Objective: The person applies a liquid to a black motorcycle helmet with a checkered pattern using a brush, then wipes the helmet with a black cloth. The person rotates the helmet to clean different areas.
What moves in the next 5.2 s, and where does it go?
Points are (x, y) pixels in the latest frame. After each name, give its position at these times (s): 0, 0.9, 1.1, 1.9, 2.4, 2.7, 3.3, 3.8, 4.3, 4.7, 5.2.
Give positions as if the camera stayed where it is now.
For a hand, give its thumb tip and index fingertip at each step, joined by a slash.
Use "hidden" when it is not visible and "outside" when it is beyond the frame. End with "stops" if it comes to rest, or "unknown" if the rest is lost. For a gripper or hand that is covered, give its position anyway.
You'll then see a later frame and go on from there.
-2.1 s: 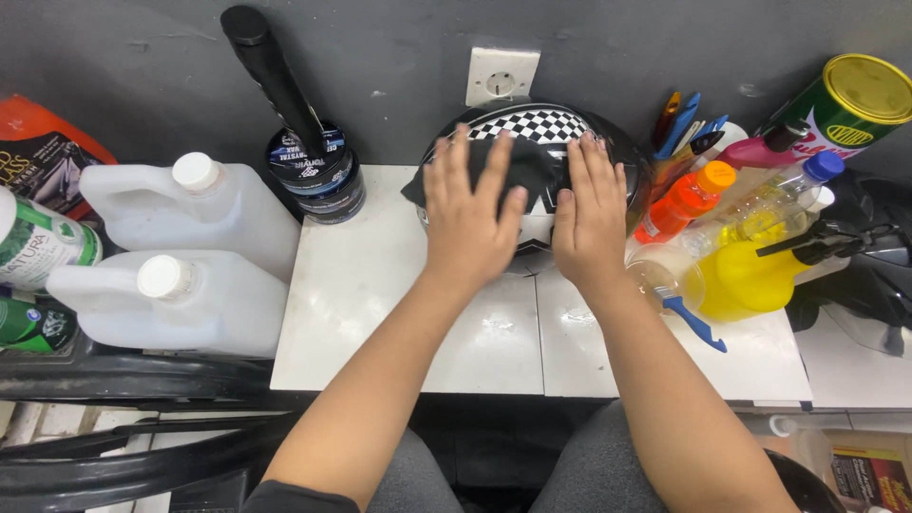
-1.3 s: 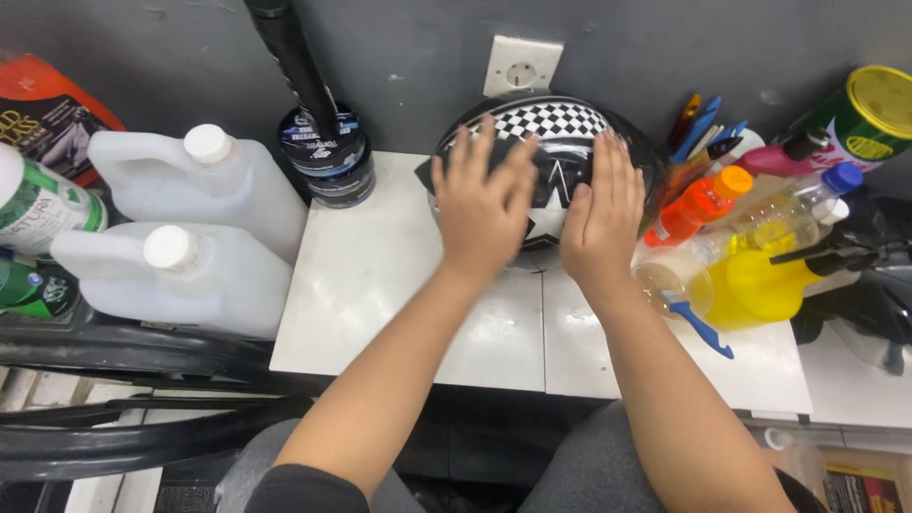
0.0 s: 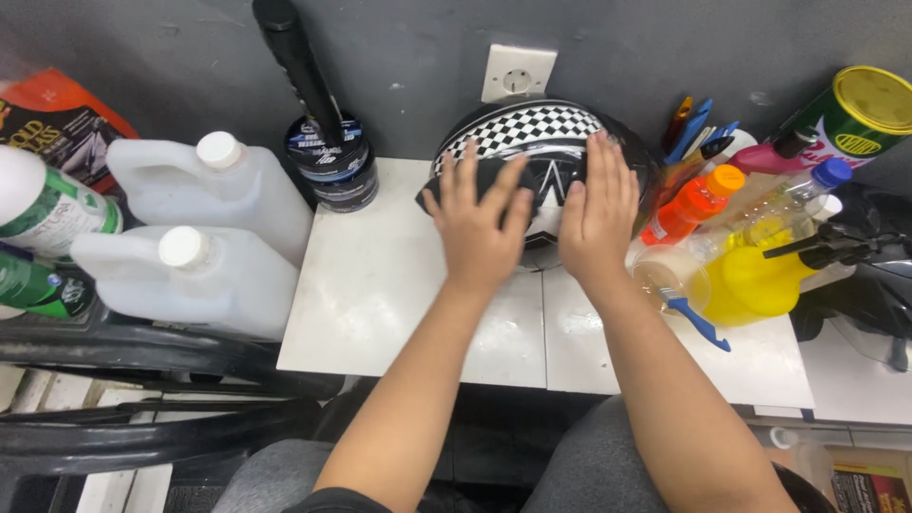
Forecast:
black cloth: (477, 188) (453, 201) (469, 194) (470, 204) (454, 208) (447, 222) (441, 219) (424, 214) (438, 225) (456, 243) (455, 245)
black helmet with checkered stripe and star: (544, 178) (526, 181) (521, 183) (517, 181) (513, 184) (515, 181) (509, 182) (509, 184) (512, 181) stops
left hand: (526, 193)/(525, 156) (482, 200)/(477, 162) (520, 185)/(522, 150) (523, 209)/(522, 169) (487, 194)/(482, 157) (465, 218)/(453, 181) (463, 204)/(453, 166) (437, 201)/(425, 170) (420, 217)/(404, 194) (441, 247)/(435, 222) (430, 240)/(449, 228)

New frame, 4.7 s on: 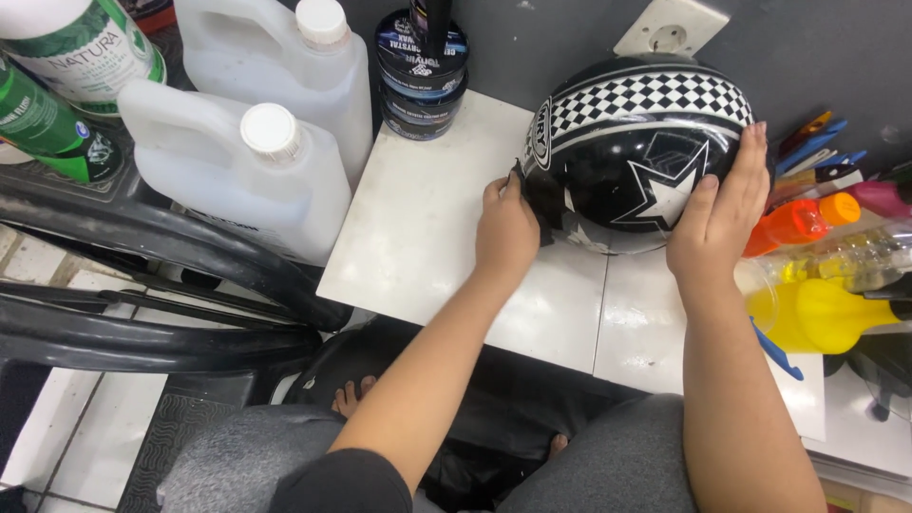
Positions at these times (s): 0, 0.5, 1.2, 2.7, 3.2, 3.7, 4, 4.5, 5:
black cloth: (533, 202) (537, 204) (561, 185) (646, 179) (665, 166) (662, 186) (651, 198) (674, 217) (702, 217)
black helmet with checkered stripe and star: (646, 152) (645, 153) (656, 156) (680, 158) (702, 165) (706, 164) (708, 162) (699, 167) (701, 166)
left hand: (518, 202)/(513, 173) (514, 192)/(534, 184) (576, 184)/(579, 156) (663, 203)/(683, 168) (689, 180)/(702, 148) (689, 196)/(698, 156) (657, 191)/(684, 117) (626, 145)/(642, 102) (636, 142)/(640, 97)
right hand: (717, 179)/(751, 131) (717, 178)/(752, 129) (714, 180)/(751, 129) (711, 179)/(746, 128) (733, 183)/(756, 129) (706, 194)/(741, 149) (621, 219)/(670, 160) (655, 220)/(674, 167) (688, 227)/(707, 181)

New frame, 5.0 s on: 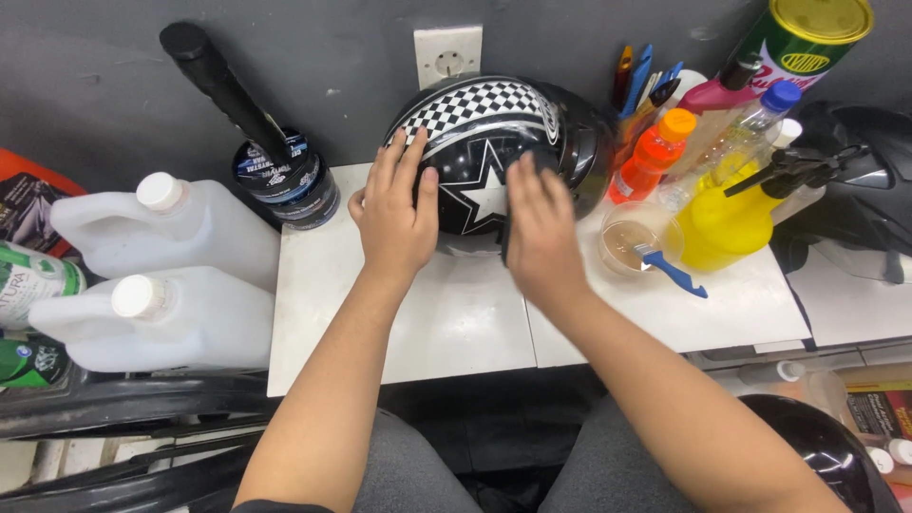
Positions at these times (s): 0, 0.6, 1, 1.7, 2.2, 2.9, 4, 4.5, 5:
black cloth: (524, 200) (512, 189) (522, 176) (522, 249) (538, 231) (502, 256) (503, 251) (507, 214) (504, 262)
right hand: (521, 212)/(509, 170) (500, 177)/(494, 131) (507, 178)/(493, 131) (543, 226)/(524, 171) (559, 207)/(550, 151) (518, 234)/(499, 189) (513, 221)/(488, 182) (514, 193)/(490, 162) (516, 255)/(505, 226)

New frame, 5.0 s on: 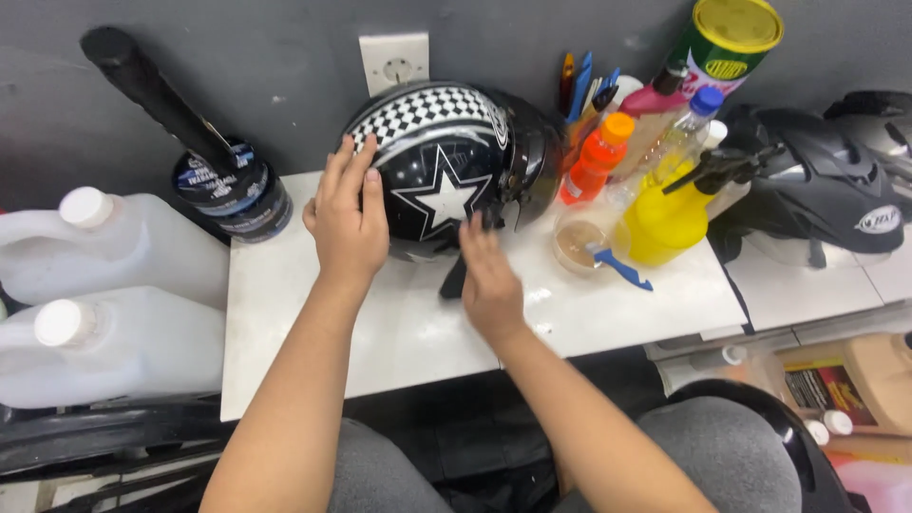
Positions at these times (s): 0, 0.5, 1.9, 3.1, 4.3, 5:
black cloth: (462, 268) (462, 278) (442, 249) (454, 232) (413, 229) (398, 219)
left hand: (372, 172)/(375, 139) (369, 172)/(372, 141) (355, 170)/(371, 139) (387, 179)/(371, 139) (428, 227)/(425, 191) (430, 220)/(418, 182)
right hand: (473, 260)/(461, 232) (478, 263)/(470, 233) (456, 230)/(438, 201) (451, 218)/(447, 188) (480, 196)/(490, 133) (481, 193)/(492, 133)

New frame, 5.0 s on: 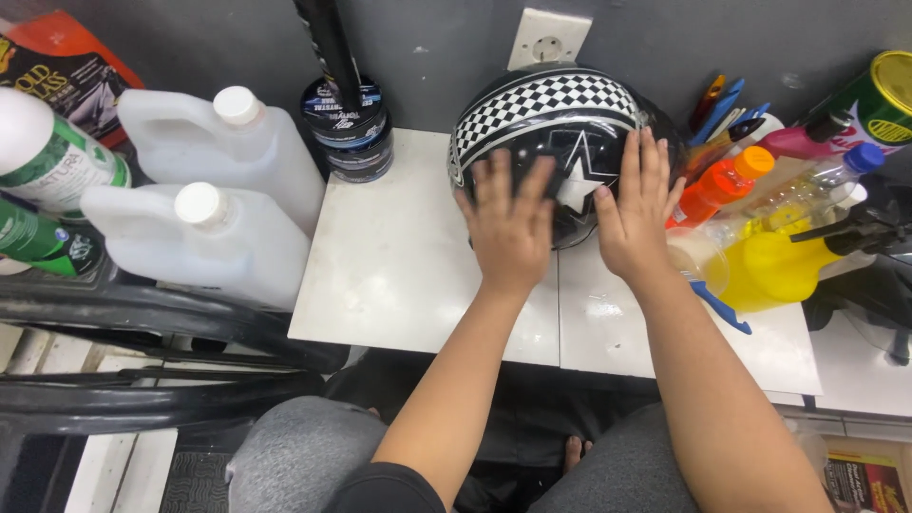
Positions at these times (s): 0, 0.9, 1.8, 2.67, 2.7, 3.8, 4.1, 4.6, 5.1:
black cloth: (513, 192) (476, 210) (457, 198) (453, 198) (452, 199) (493, 243) (482, 232) (492, 228) (535, 271)
black helmet with checkered stripe and star: (564, 154) (552, 152) (542, 152) (536, 155) (534, 154) (542, 155) (545, 158) stops
left hand: (544, 202)/(546, 161) (474, 203)/(448, 178) (449, 194)/(447, 169) (474, 202)/(459, 173) (485, 200)/(469, 167) (455, 219)/(482, 214) (452, 209)/(449, 199) (497, 225)/(480, 202) (502, 241)/(492, 231)

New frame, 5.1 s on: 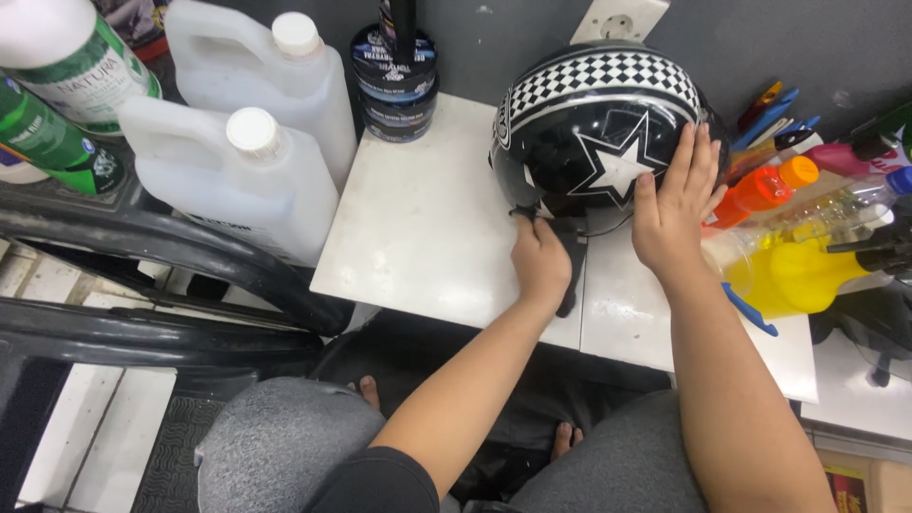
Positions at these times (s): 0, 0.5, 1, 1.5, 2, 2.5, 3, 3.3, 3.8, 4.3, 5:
black cloth: (564, 254) (556, 231) (558, 202) (562, 201) (606, 212) (606, 217) (602, 221) (596, 216) (586, 245) (596, 216) (598, 222)
black helmet with checkered stripe and star: (606, 137) (609, 139) (611, 137) (616, 138) (633, 136) stops
left hand: (537, 219)/(524, 209) (534, 213)/(512, 197) (567, 202)/(554, 161) (559, 211)/(584, 178) (611, 224)/(597, 166) (594, 251)/(579, 194) (563, 227)/(554, 209) (573, 220)/(588, 197) (557, 222)/(588, 167) (567, 182)/(571, 173) (594, 206)/(592, 206)
right hand: (646, 172)/(688, 125) (646, 171)/(692, 125) (642, 172)/(689, 124) (642, 171)/(690, 125) (595, 216)/(622, 182) (646, 191)/(642, 180) (638, 206)/(652, 186) (620, 223)/(644, 212) (573, 228)/(572, 222) (627, 186)/(641, 171) (632, 205)/(630, 194)

